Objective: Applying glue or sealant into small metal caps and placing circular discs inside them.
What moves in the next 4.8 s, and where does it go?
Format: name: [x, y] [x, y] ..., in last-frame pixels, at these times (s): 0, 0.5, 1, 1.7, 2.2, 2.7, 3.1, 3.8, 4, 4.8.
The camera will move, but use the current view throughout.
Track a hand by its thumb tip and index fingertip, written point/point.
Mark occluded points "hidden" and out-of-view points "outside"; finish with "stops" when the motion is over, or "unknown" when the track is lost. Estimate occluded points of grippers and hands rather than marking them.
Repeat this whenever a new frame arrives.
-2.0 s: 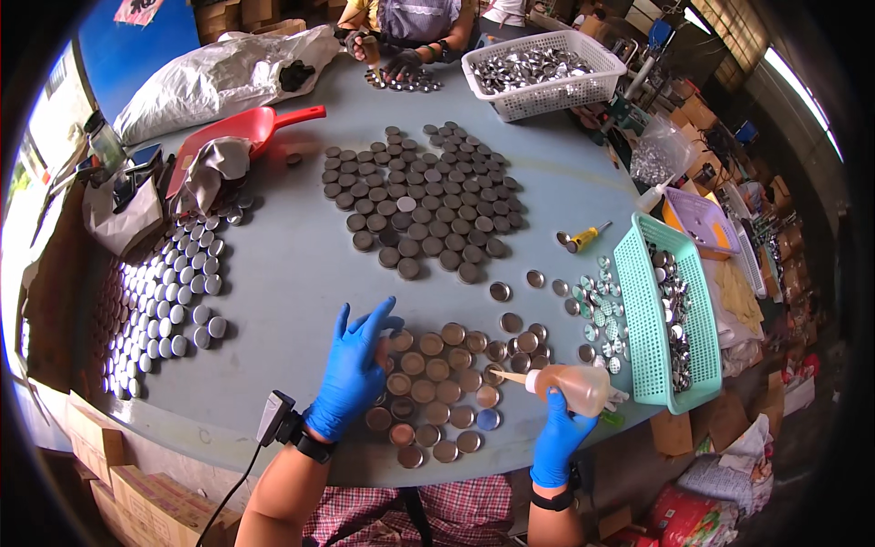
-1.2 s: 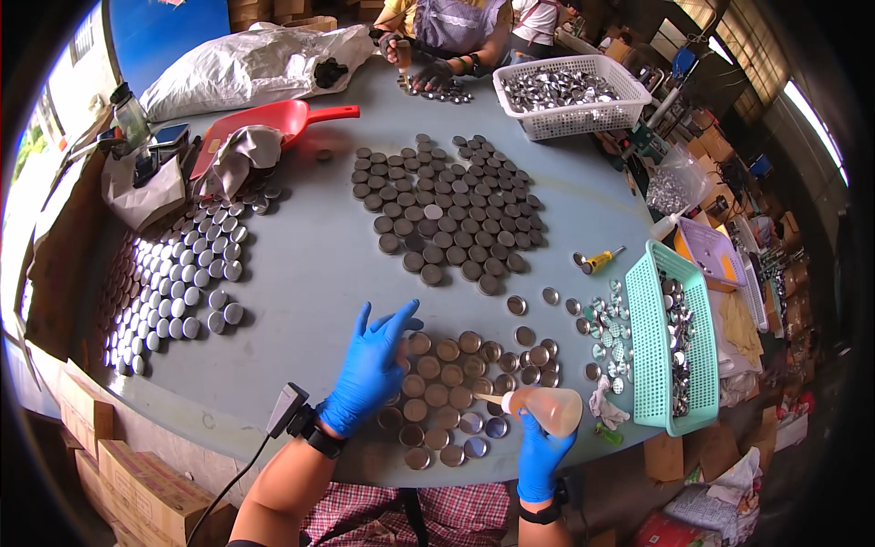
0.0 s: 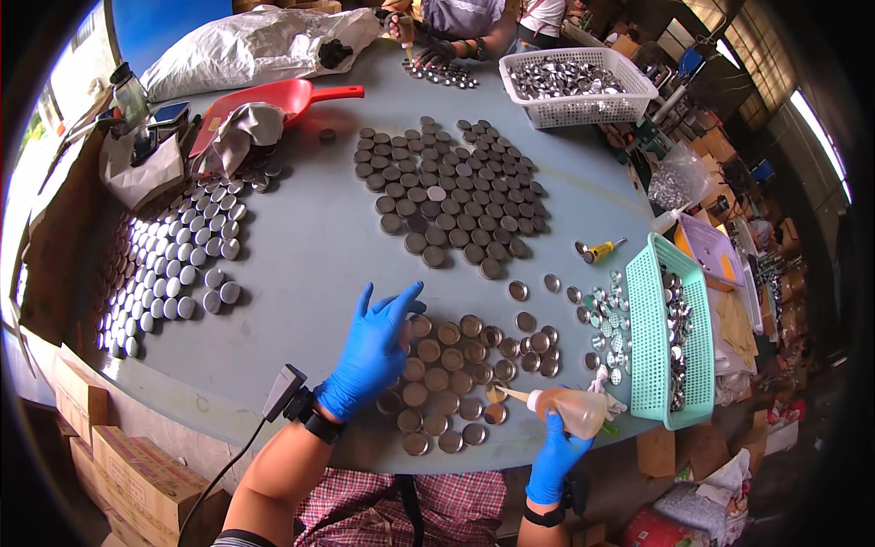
translucent squeeze bottle of amber glue: [570, 409] [564, 415] [571, 415] [575, 431] [567, 437] [571, 437] [577, 425] [556, 429] [548, 428] [550, 418]
right hand: [546, 411]/[575, 398] [539, 417]/[564, 406] [547, 418]/[572, 403] [556, 433]/[581, 416] [544, 438]/[569, 423] [549, 437]/[575, 421] [554, 426]/[579, 413] [527, 431]/[554, 415] [518, 430]/[544, 414] [522, 421]/[549, 406]

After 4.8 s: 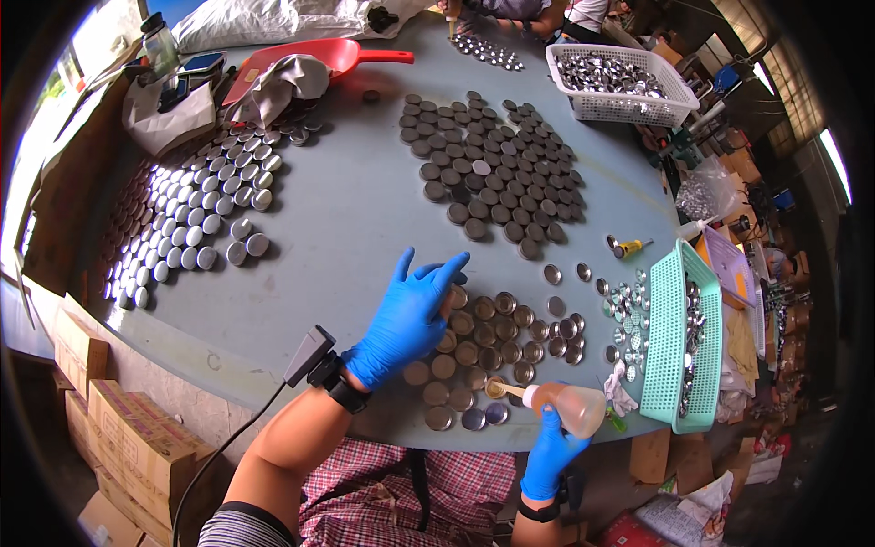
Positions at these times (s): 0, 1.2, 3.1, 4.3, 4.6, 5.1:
translucent squeeze bottle of amber glue: [570, 406] [573, 379] [581, 417] [558, 410] [561, 396] [556, 407]
right hand: [543, 407]/[570, 394] [549, 379]/[576, 366] [555, 419]/[584, 401] [526, 411]/[556, 393] [534, 397]/[560, 381] [526, 409]/[553, 391]

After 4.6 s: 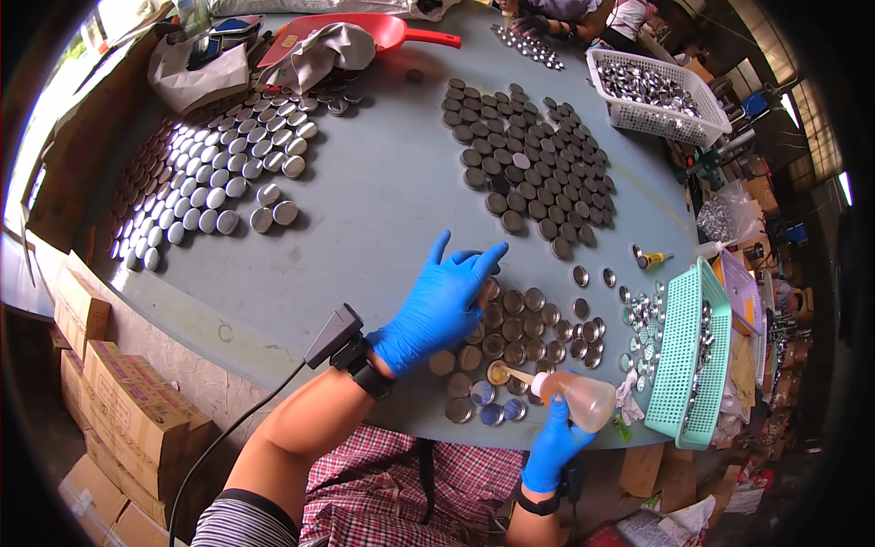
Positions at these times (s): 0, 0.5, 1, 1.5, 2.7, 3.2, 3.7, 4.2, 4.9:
translucent squeeze bottle of amber glue: [578, 398] [572, 409] [577, 392] [566, 391] [572, 387] [546, 384] [537, 384] [539, 396] [538, 389]
right hand: [552, 396]/[578, 383] [542, 408]/[571, 393] [553, 392]/[577, 377] [539, 389]/[563, 370] [547, 386]/[570, 367] [516, 385]/[548, 362] [504, 386]/[536, 363] [507, 396]/[540, 375] [507, 390]/[543, 366]

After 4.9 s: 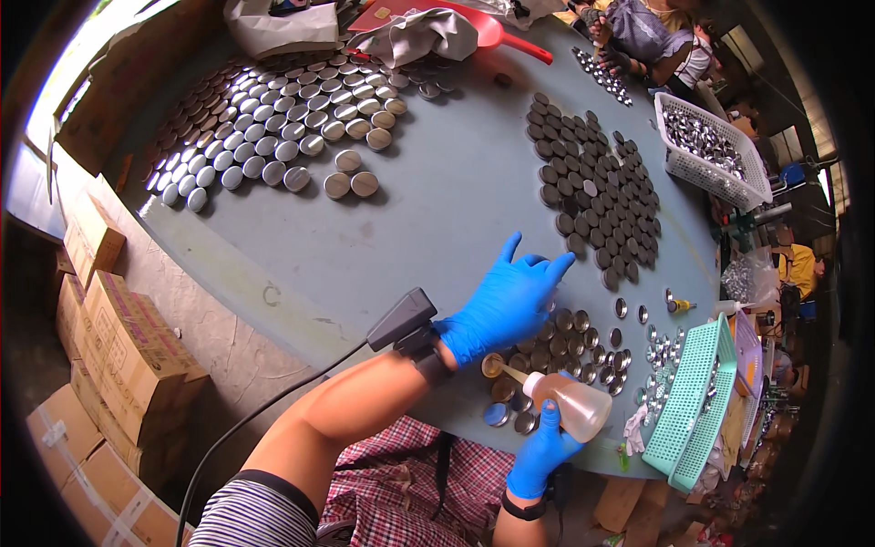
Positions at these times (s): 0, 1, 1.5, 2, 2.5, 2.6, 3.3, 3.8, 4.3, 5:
translucent squeeze bottle of amber glue: [571, 405] [579, 430] [577, 426] [571, 437] [595, 441] [591, 441] [585, 438] [580, 448] [594, 459] [576, 473]
right hand: [546, 401]/[577, 384] [553, 426]/[584, 413] [551, 422]/[580, 410] [545, 432]/[579, 415] [578, 437]/[602, 425] [574, 438]/[598, 426] [563, 432]/[590, 422] [558, 441]/[585, 430] [579, 456]/[601, 443] [557, 466]/[582, 456]

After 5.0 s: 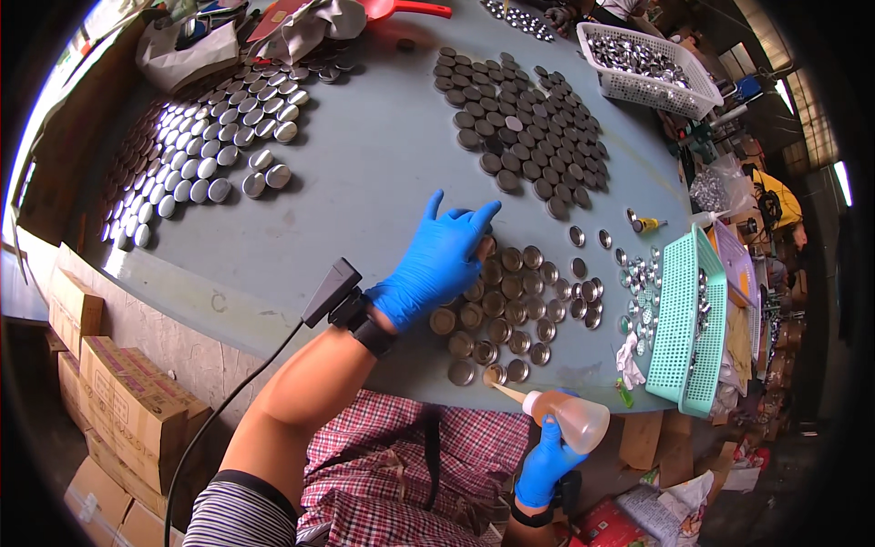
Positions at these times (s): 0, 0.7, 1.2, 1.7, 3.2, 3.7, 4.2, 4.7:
translucent squeeze bottle of amber glue: [570, 418] [568, 417] [592, 407] [593, 405] [590, 412] [555, 403] [546, 400] [546, 411]
right hand: [547, 415]/[573, 399] [545, 414]/[570, 400] [575, 405]/[596, 389] [571, 402]/[599, 392] [567, 410]/[593, 394] [526, 403]/[558, 385] [518, 397]/[545, 379] [518, 408]/[549, 391]

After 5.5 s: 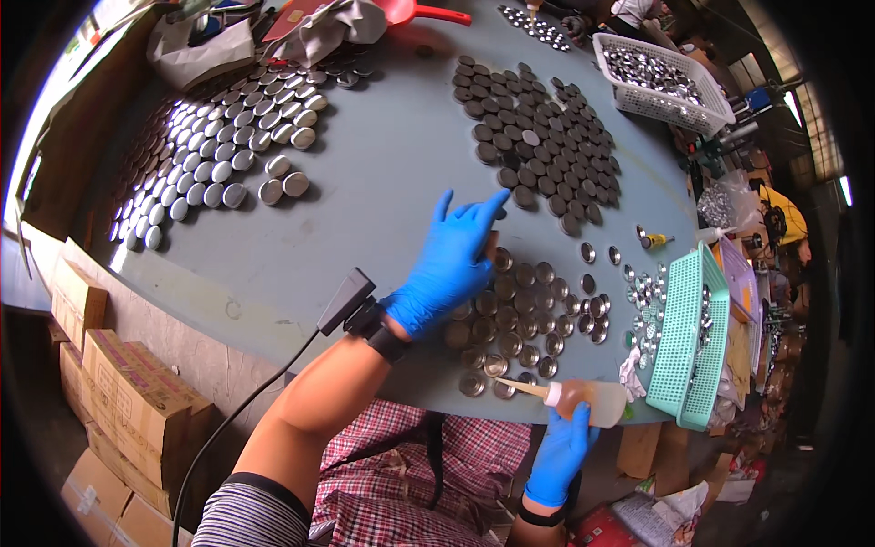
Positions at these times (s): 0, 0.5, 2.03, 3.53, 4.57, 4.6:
translucent squeeze bottle of amber glue: [588, 402] [600, 364] [626, 362] stops
crumpled white rag: [632, 375] [632, 375] [749, 342] [694, 401] hidden hidden
left hand: [485, 241]/[507, 195] [431, 215]/[440, 170] [425, 209]/[431, 177] [643, 413]/[647, 391] [541, 237]/[547, 220] [531, 227]/[535, 212]
right hand: [585, 409]/[593, 388] [613, 372]/[584, 352] [717, 380]/[715, 377] [695, 410]/[698, 404] [606, 262]/[601, 252] [595, 250]/[593, 241]

